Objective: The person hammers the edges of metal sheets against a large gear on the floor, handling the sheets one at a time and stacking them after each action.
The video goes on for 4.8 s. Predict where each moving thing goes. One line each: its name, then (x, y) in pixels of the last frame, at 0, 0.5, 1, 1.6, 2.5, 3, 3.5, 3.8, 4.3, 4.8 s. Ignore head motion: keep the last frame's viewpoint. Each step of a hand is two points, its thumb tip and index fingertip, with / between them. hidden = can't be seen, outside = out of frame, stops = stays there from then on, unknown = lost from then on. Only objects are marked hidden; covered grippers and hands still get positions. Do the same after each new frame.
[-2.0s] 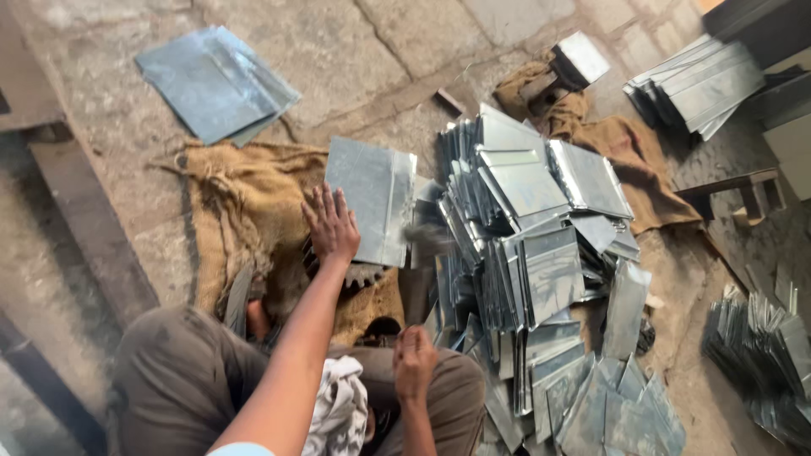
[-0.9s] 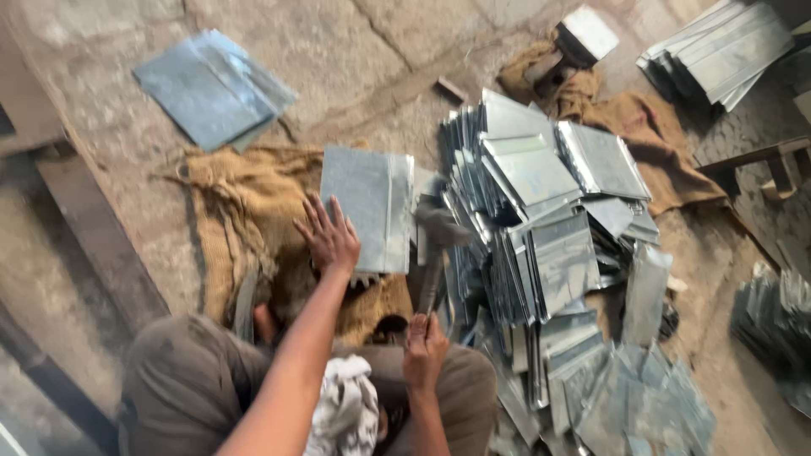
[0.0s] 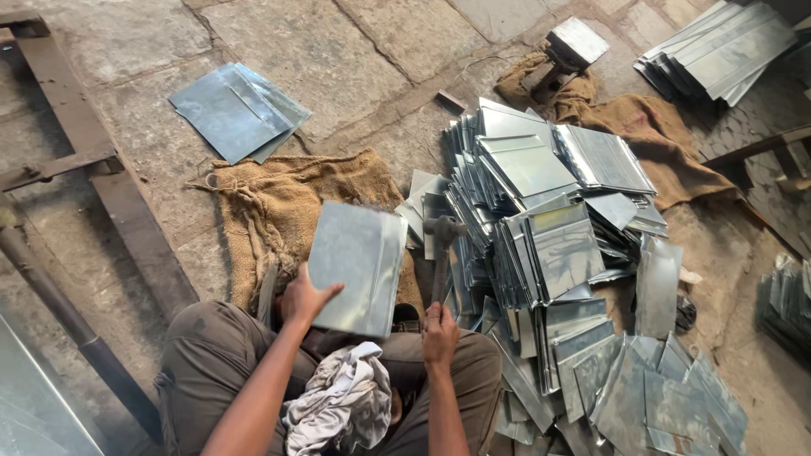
metal hammer: (441, 263) (501, 265) (527, 254) (472, 248) (422, 227) (427, 239) (452, 237) (413, 252) (416, 259) (429, 255)
galvanized metal sheet: (356, 269) (358, 267) (362, 266) (360, 264) (360, 266) (359, 269) (345, 255) (344, 251) (345, 248) (345, 241)
left hand: (343, 286)/(304, 265) (339, 284)/(305, 263) (344, 280)/(311, 255) (341, 277)/(310, 258) (338, 282)/(307, 262) (337, 282)/(306, 260) (328, 270)/(293, 253) (328, 266)/(295, 252) (330, 262)/(299, 251) (332, 253)/(297, 242)
right hand: (437, 302)/(427, 315) (450, 290)/(443, 281) (457, 286)/(444, 285) (440, 288)/(429, 293) (418, 278)/(415, 276) (418, 286)/(417, 279) (433, 292)/(453, 268) (406, 290)/(418, 268) (411, 298)/(422, 284) (417, 303)/(432, 282)

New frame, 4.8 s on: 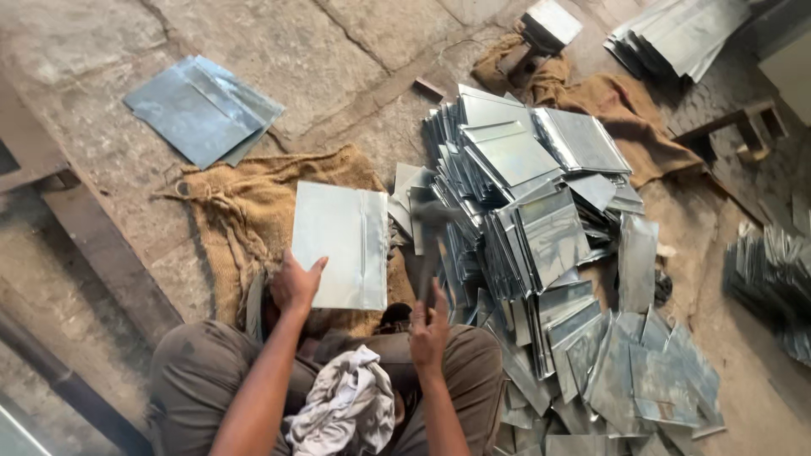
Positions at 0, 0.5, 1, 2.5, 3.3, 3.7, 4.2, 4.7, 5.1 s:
metal hammer: (428, 256) (425, 254) (444, 254) (403, 264) (417, 272) (410, 279) (416, 295) (405, 302) (398, 306)
galvanized metal sheet: (340, 246) (341, 241) (344, 239) (326, 212) (330, 205) (326, 203) (312, 216) (196, 107) (185, 108)
left hand: (327, 260)/(289, 250) (329, 255)/(293, 247) (333, 252)/(299, 250) (316, 228)/(282, 231) (320, 218)/(283, 222) (315, 218)/(284, 223) (279, 229)/(265, 236) (159, 142)/(142, 171) (268, 253)/(252, 255)
right hand: (419, 306)/(432, 283) (415, 306)/(428, 285) (431, 301)/(444, 280) (402, 310)/(409, 286) (409, 317)/(417, 295) (404, 321)/(417, 297) (412, 323)/(420, 311) (401, 328)/(408, 320) (390, 331)/(399, 322)

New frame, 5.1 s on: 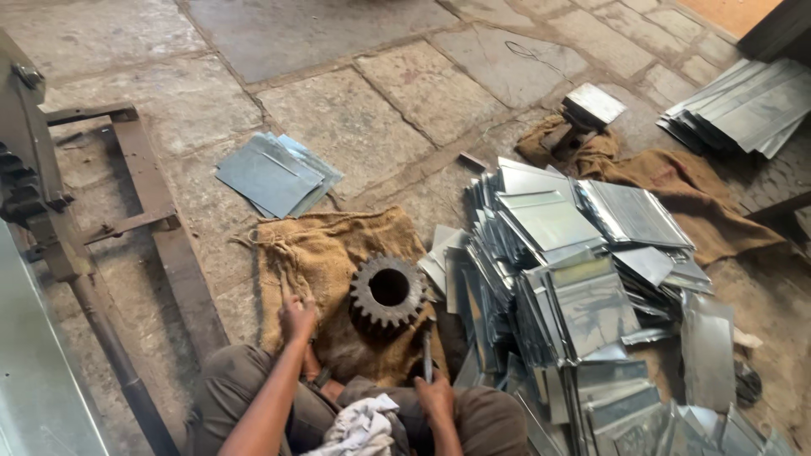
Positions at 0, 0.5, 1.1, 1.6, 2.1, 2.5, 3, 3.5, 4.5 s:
metal hammer: (427, 352) (427, 347) (441, 322) (431, 341) (430, 351) (426, 350) (425, 350) (433, 357) (558, 323)
galvanized metal sheet: (593, 304) (593, 304) (596, 275) (558, 292) (461, 269) (371, 288) (383, 282) (365, 311) (371, 320)
left hand: (312, 292)/(299, 294) (522, 312)/(492, 292) (592, 327)/(583, 287) (546, 326)/(526, 318) (406, 250)/(409, 249) (329, 243)/(331, 247) (373, 290)/(320, 286) (347, 336)/(315, 313) (350, 337)/(323, 338)
right hand: (418, 377)/(428, 369) (410, 372)/(422, 368) (418, 379)/(431, 374) (414, 374)/(426, 367) (417, 377)/(430, 367) (419, 368)/(429, 361) (419, 368)/(423, 371) (422, 355)/(427, 372) (479, 306)/(483, 291)

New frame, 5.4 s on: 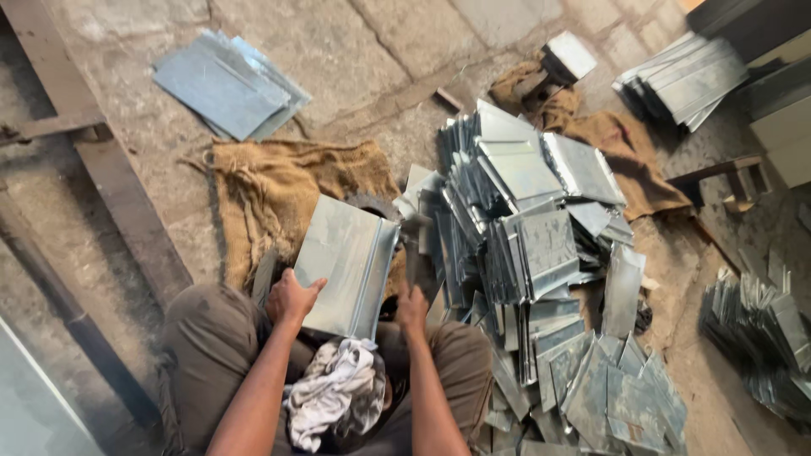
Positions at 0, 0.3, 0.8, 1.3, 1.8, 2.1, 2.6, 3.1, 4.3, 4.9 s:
metal hammer: (412, 263) (580, 230) (428, 241) (574, 277) (606, 220) (430, 265) (690, 290) (468, 245) (485, 271) (676, 330)
galvanized metal sheet: (345, 267) (345, 270) (346, 269) (349, 264) (347, 262) (351, 260) (349, 252) (352, 246) (359, 226) (355, 218)
left hand: (326, 282)/(294, 279) (324, 278)/(291, 270) (325, 281)/(293, 277) (328, 278)/(298, 276) (327, 274)/(296, 273) (328, 275)/(296, 271) (330, 265)/(297, 260) (333, 260)/(303, 257) (343, 240)/(315, 242) (339, 230)/(311, 237)
right hand: (427, 270)/(420, 276) (537, 272)/(513, 275) (421, 269)/(417, 278) (509, 263)/(496, 257) (533, 260)/(520, 255) (432, 273)/(430, 274) (616, 287)/(593, 263) (451, 294)/(448, 290) (460, 276)/(462, 268) (576, 294)/(566, 268)

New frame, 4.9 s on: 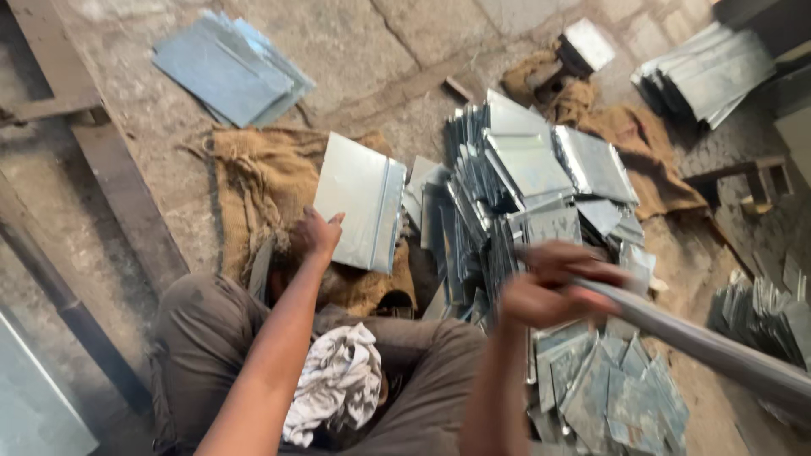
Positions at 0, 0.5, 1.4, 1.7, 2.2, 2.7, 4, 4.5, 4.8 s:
metal hammer: (691, 337) (685, 264) (683, 345) (446, 252) (546, 287) (671, 295) (489, 249) (419, 258) (501, 258)
galvanized metal sheet: (359, 203) (359, 198) (360, 186) (361, 186) (360, 175) stops
left hand: (342, 215)/(313, 221) (344, 209)/(314, 212) (344, 196)/(313, 197) (346, 193)/(315, 192) (347, 190)/(319, 196) (343, 183)/(316, 191) (341, 182)/(316, 191) (337, 182)/(310, 186) (338, 190)/(314, 195)
right hand: (587, 294)/(578, 266) (604, 294)/(604, 261) (608, 319)/(585, 287) (441, 281)/(430, 294) (459, 278)/(455, 272) (615, 296)/(582, 272) (462, 284)/(446, 290) (412, 281)/(403, 291) (461, 283)/(447, 276)

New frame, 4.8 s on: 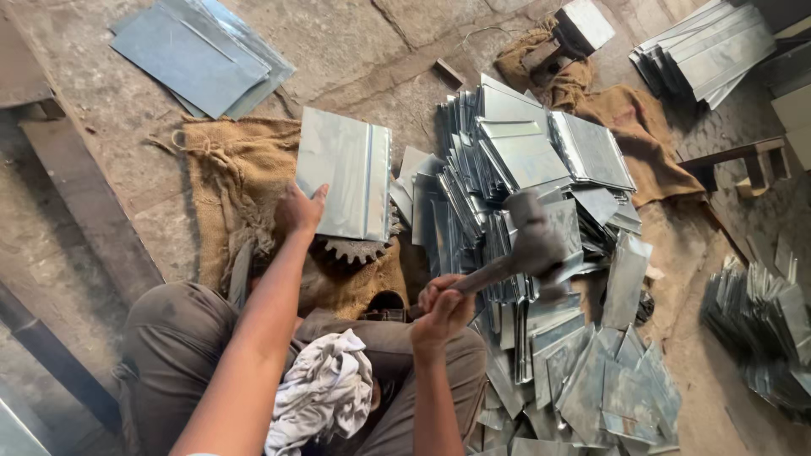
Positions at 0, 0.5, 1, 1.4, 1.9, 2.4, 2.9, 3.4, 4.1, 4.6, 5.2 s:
metal hammer: (494, 271) (463, 271) (433, 277) (418, 272) (491, 271) (457, 263) (426, 263) (416, 269) (559, 311) (471, 271) (475, 276)
galvanized metal sheet: (343, 174) (350, 183) (347, 183) (345, 178) (349, 192) (345, 187) (345, 191) (344, 188) (344, 194) (343, 200) (349, 207)
left hand: (324, 192)/(298, 197) (331, 194)/(301, 199) (327, 192)/(299, 197) (329, 194)/(298, 197) (330, 204)/(300, 210) (326, 201)/(300, 211) (326, 198)/(297, 204) (326, 196)/(299, 207) (324, 207)/(299, 219) (326, 208)/(296, 212) (330, 217)/(298, 220)
right hand: (452, 298)/(438, 289) (440, 307)/(426, 308) (415, 307)/(403, 321) (406, 308)/(398, 319) (463, 306)/(444, 302) (438, 300)/(425, 305) (419, 295)/(407, 299) (408, 297)/(406, 300) (486, 325)/(470, 312) (442, 304)/(428, 308) (439, 303)/(424, 306)

